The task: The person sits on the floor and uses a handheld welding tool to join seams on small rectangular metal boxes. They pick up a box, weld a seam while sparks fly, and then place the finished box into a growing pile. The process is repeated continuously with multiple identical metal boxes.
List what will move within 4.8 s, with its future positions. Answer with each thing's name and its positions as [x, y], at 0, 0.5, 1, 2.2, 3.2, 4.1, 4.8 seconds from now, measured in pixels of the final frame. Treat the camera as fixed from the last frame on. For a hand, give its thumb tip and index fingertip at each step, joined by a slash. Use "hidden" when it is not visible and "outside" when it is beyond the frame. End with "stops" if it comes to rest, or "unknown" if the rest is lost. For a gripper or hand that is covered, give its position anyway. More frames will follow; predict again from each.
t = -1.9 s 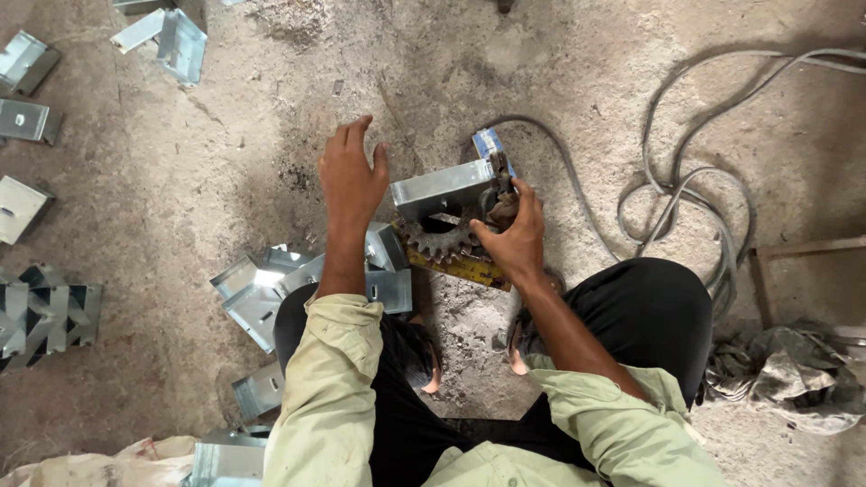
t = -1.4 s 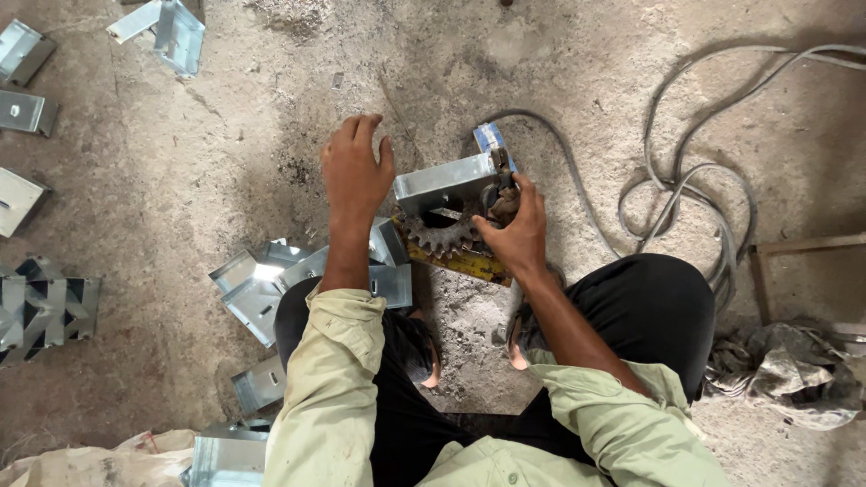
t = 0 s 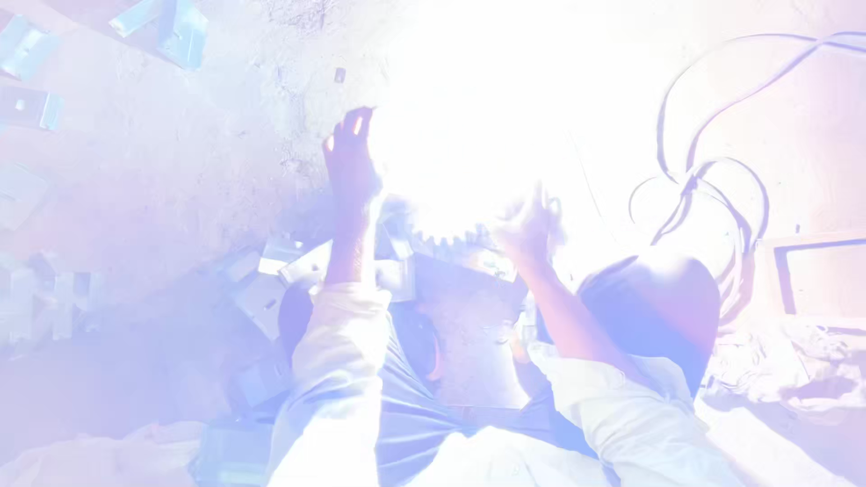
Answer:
rectangular galvanized metal box: [450, 177] [464, 172] [431, 161] [430, 168] [428, 167] [454, 179] [450, 181]
left hand: [388, 130]/[377, 106] [461, 186]/[451, 149] [431, 159]/[425, 156] [432, 168]/[433, 175] [445, 183]/[449, 175] [446, 153]/[444, 133] [392, 140]/[392, 127]
right hand: [481, 210]/[521, 167] [492, 203]/[540, 166] [482, 215]/[524, 173] [479, 220]/[510, 178] [492, 207]/[538, 168] [486, 217]/[522, 171] [486, 210]/[524, 169]

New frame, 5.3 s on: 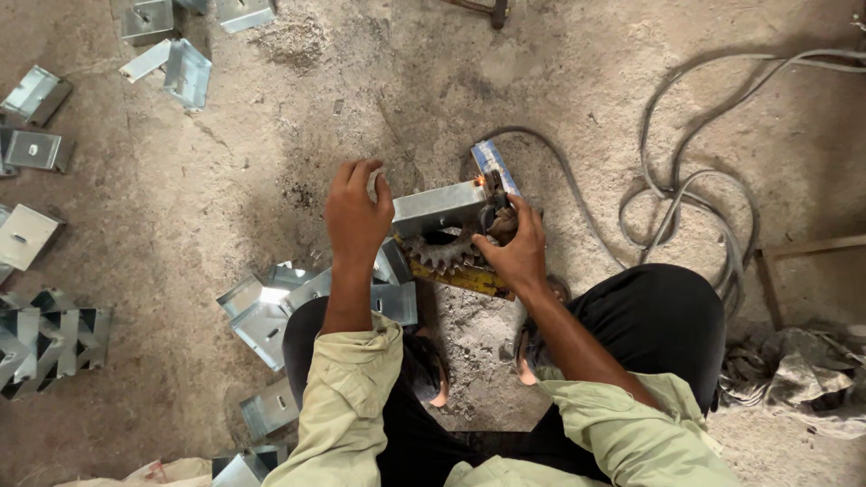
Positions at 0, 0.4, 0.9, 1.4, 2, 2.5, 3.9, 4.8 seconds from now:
handheld welding electrode holder: [499, 215] [500, 220] [508, 212] [506, 217] [497, 226] [495, 230] [491, 232] [513, 212]
rectangular galvanized metal box: [438, 208] [438, 208] [438, 208] [412, 153] [427, 194] stops
left hand: [380, 176]/[378, 164] [377, 177]/[377, 166] [406, 189]/[397, 160] [427, 180]/[412, 175] [425, 193]/[422, 201] [427, 193]/[414, 201] [381, 174]/[370, 179] [390, 195]/[398, 199]
right hand: [476, 237]/[508, 194] [475, 241]/[505, 199] [483, 233]/[521, 195] [481, 237]/[519, 198] [478, 246]/[514, 208] [477, 249]/[509, 213] [477, 252]/[505, 218] [494, 229]/[531, 198]

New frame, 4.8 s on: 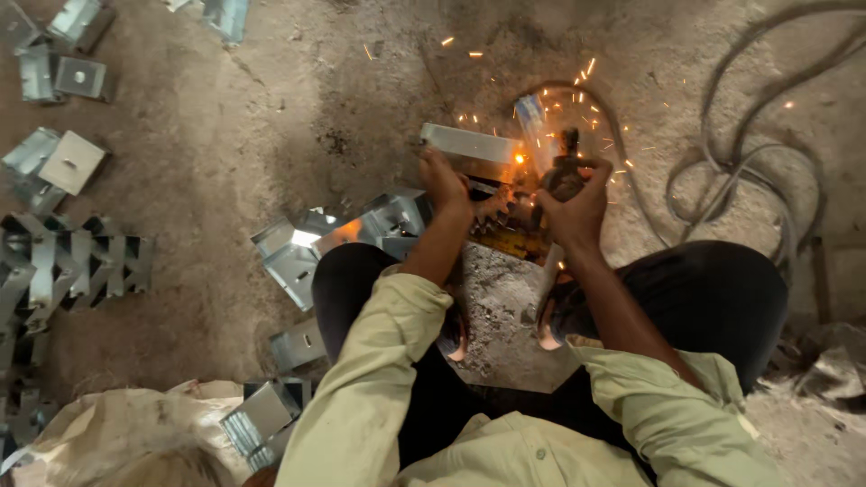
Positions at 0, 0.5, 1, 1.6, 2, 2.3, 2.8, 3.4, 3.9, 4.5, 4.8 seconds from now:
handheld welding electrode holder: [564, 176] [572, 171] [562, 179] [580, 184] [575, 188] [583, 193] [579, 194] [562, 172] [549, 171] [542, 175] [543, 175]
rectangular galvanized metal box: [471, 150] [474, 148] hidden hidden hidden [151, 76] stops
rectangular galvanized metal box: hidden hidden hidden hidden hidden hidden [326, 229] [478, 151] [478, 153] [472, 147] [473, 146]
left hand: [432, 146]/[440, 152] [476, 143]/[478, 148] [127, 112]/[110, 93] [385, 339]/[369, 329] [348, 307]/[339, 295] [355, 253]/[339, 225] [316, 241]/[295, 230] [463, 146]/[463, 123] [465, 175]/[465, 135] [478, 198]/[473, 156] [471, 208]/[471, 178]
right hand: [541, 192]/[586, 163] [544, 190]/[592, 159] [545, 186]/[585, 156] [599, 154]/[576, 167] [587, 155]/[566, 171] [597, 162]/[577, 176] [594, 165]/[571, 178] [538, 188]/[569, 166] [525, 195]/[567, 153] [520, 198]/[562, 158] [521, 199]/[560, 158]

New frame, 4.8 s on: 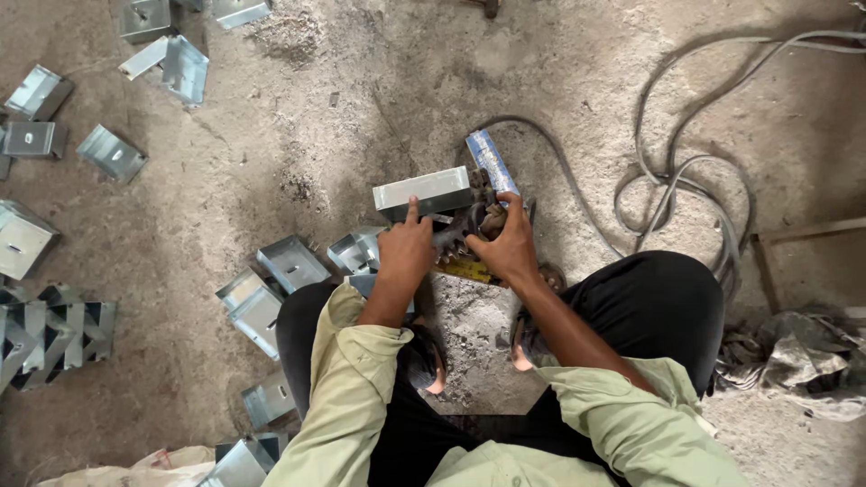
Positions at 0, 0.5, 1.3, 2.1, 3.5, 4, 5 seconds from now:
left hand: [428, 251]/[425, 222] [435, 264]/[428, 230] [431, 261]/[429, 236] [432, 272]/[430, 232] [407, 207]/[423, 186] [416, 196]/[426, 172] [410, 190]/[404, 163]

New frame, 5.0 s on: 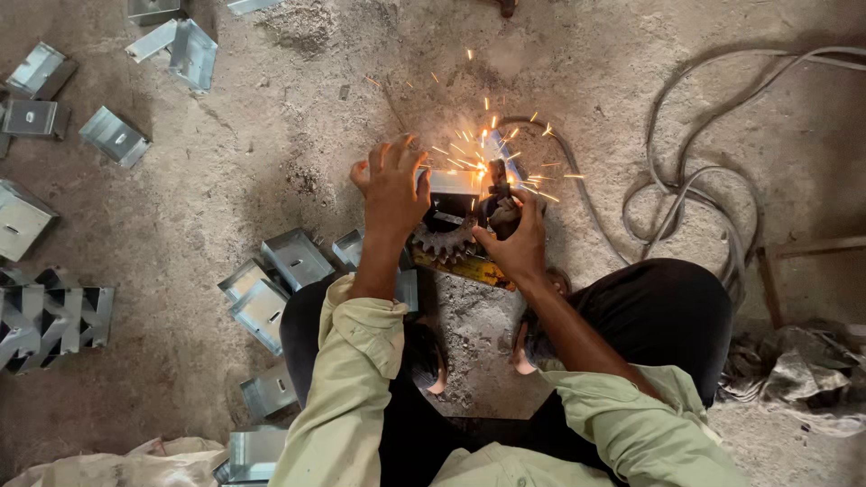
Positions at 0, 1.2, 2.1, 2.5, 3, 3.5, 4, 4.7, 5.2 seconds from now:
handheld welding electrode holder: [501, 207] [500, 211] [517, 200] [521, 199] [523, 197] [522, 195] [503, 205] stops
rectangular galvanized metal box: [440, 188] [440, 188] [440, 188] [449, 195] [431, 209] [451, 220] [436, 180] stops
left hand: [422, 181]/[418, 154] [415, 167]/[412, 152] [408, 164]/[400, 132] [444, 207]/[441, 176] [442, 228]/[443, 227] [423, 201]/[430, 195] [438, 193]/[438, 182] stops
right hand: [477, 231]/[512, 192] [476, 233]/[511, 194] [486, 220]/[529, 184] [494, 216]/[535, 183] [497, 214]/[539, 181] [495, 218]/[539, 179] [484, 226]/[516, 186] stops

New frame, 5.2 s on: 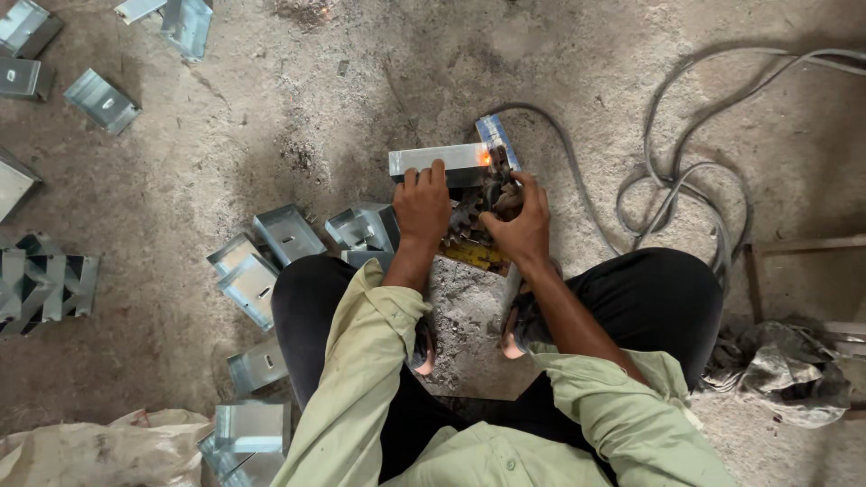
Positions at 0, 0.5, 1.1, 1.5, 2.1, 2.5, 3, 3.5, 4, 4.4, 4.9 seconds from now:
handheld welding electrode holder: [503, 192] [503, 194] [527, 179] [531, 176] [506, 183] [500, 184] [506, 178] [504, 186] [502, 186] [543, 173] [547, 174]
rectangular galvanized metal box: [438, 164] [433, 163] [436, 164] [427, 137] [447, 158] [442, 175] [442, 175] [442, 175] [442, 175] [442, 175] [440, 168]
left hand: [439, 181]/[437, 164] [443, 191]/[437, 160] [432, 169]/[422, 182] [427, 150]/[429, 152] [438, 148]/[443, 146] [426, 129]/[424, 110] [369, 130]/[365, 123] [369, 131]/[368, 124] [367, 130]/[366, 122] [365, 125]/[352, 107] [460, 190]/[441, 123]
right hand: [486, 215]/[514, 173] [485, 213]/[514, 173] [503, 193]/[542, 161] [502, 191]/[544, 158] [482, 206]/[518, 164] [478, 204]/[510, 162] [485, 200]/[519, 161] [482, 203]/[512, 166] [480, 202]/[507, 163] [531, 180]/[552, 155] [542, 168]/[558, 157]

